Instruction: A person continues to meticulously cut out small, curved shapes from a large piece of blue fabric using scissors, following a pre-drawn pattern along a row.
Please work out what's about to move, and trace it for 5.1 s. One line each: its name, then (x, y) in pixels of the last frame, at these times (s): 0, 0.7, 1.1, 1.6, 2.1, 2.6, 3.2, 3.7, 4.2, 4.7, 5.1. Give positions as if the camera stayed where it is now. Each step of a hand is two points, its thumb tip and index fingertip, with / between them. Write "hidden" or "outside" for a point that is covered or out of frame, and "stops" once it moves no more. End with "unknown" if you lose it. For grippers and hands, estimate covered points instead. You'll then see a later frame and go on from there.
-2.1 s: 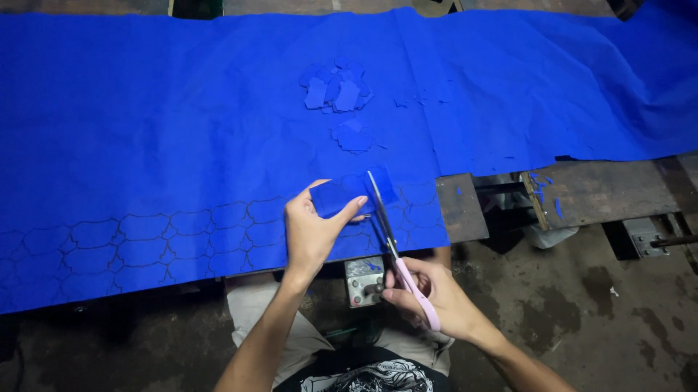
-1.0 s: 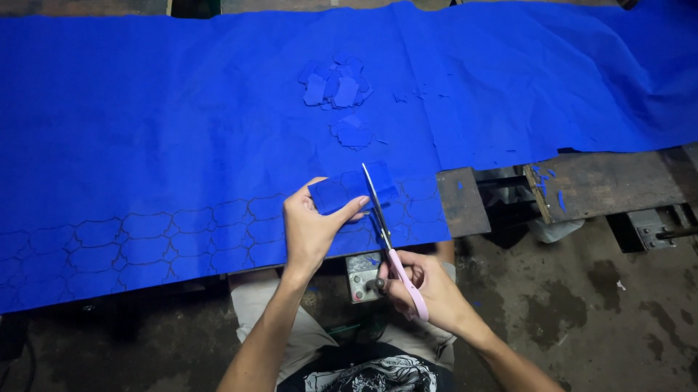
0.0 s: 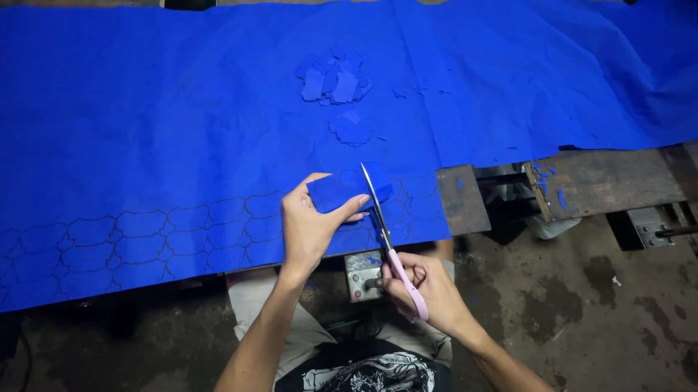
pink-handled scissors: (387, 241) (388, 243) (388, 243) (388, 242) (389, 243) (388, 243) (389, 243) (390, 244) (392, 242) (396, 241) (407, 236)
blue fabric strip: (337, 189) (340, 194) (339, 193) (338, 192) (341, 200) stops
left hand: (365, 198)/(339, 178) (363, 195)/(352, 189) (364, 195)/(350, 185) (363, 195)/(347, 182) (360, 184)/(340, 211) (361, 187)/(350, 206) (359, 187)/(349, 206) (358, 186)/(340, 211) (359, 189)/(349, 208) (357, 188)/(349, 181) (361, 194)/(353, 176)
right hand: (387, 284)/(388, 288) (380, 283)/(387, 289) (383, 284)/(388, 290) (380, 276)/(390, 290) (380, 281)/(389, 290) (381, 279)/(392, 289) (381, 279)/(394, 289) (380, 277)/(394, 289) (381, 279)/(394, 287) (383, 277)/(397, 287) (394, 270)/(405, 282)

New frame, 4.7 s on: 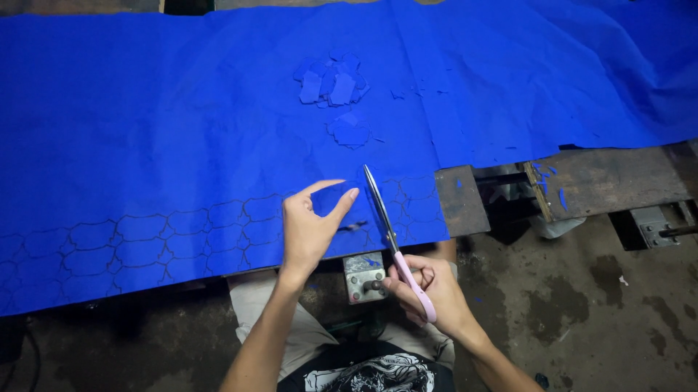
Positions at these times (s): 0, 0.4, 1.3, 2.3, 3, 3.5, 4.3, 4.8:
pink-handled scissors: (394, 243) (405, 238) (407, 235) (395, 235) stops
small blue fabric piece: (372, 189) (372, 189) (367, 165) (351, 183) (352, 187) stops
left hand: (354, 190)/(346, 183) (359, 196)/(350, 178) (363, 170)/(363, 160) (363, 181)/(361, 173) (366, 186)/(358, 180) (367, 187)/(361, 183) stops
right hand: (380, 279)/(395, 289) (392, 272)/(403, 284) (392, 268)/(403, 280) (383, 274)/(392, 281) (376, 274)/(384, 278) (375, 276)/(382, 280) (379, 274)/(387, 284) (378, 273)/(388, 286)

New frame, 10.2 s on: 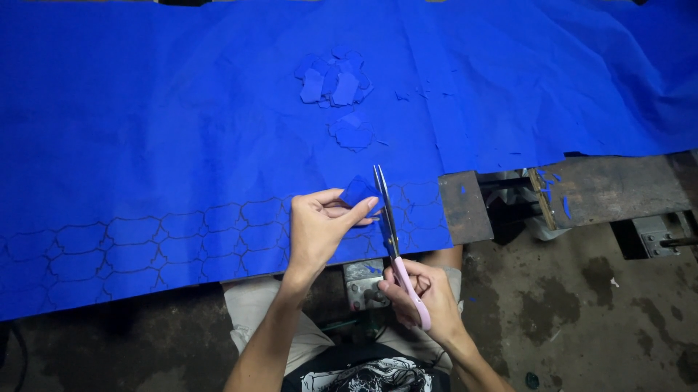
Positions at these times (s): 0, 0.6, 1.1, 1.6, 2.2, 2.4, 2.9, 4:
left hand: (374, 201)/(370, 202) (372, 195)/(347, 217) (372, 195)/(355, 209) (370, 196)/(360, 188) (374, 203)/(362, 194) stops

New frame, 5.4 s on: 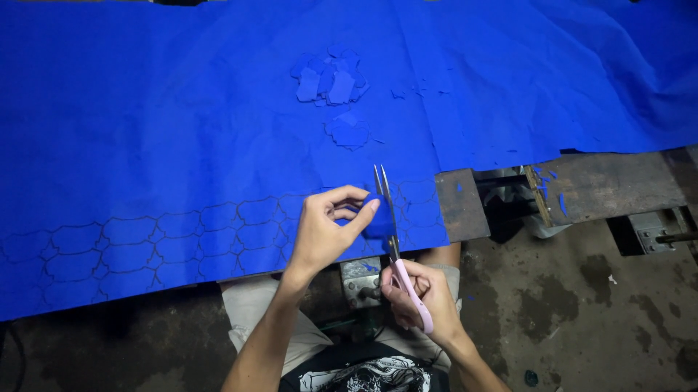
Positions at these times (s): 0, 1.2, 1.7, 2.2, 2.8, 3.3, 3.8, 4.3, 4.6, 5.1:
pink-handled scissors: (395, 247) (411, 242) (395, 248) (398, 251) (395, 255) stops
small blue fabric piece: (370, 205) (370, 205) (358, 203) (366, 190) (369, 196) stops
left hand: (377, 202)/(375, 202) (378, 206)/(373, 202) (371, 201)/(372, 188) (371, 199)/(370, 190) (371, 200)/(359, 174) (373, 201)/(357, 187) stops
right hand: (380, 284)/(386, 291) (391, 274)/(401, 286) (379, 283)/(388, 291) (381, 288)/(391, 293) (377, 294)/(389, 297) (374, 293)/(385, 296) (374, 292)/(385, 296) (377, 288)/(388, 300) stops

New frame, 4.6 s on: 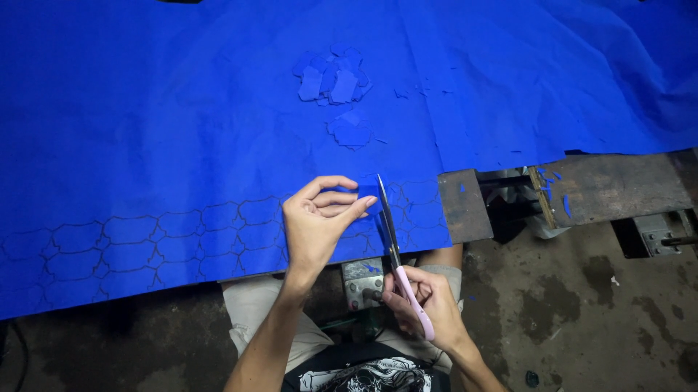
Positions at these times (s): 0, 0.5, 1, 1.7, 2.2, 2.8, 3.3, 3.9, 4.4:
left hand: (373, 200)/(357, 188) (374, 199)/(357, 186) (374, 200)/(358, 187) (375, 202)/(360, 183) (377, 203)/(355, 176) (376, 204)/(350, 176) (370, 196)/(345, 173) stops

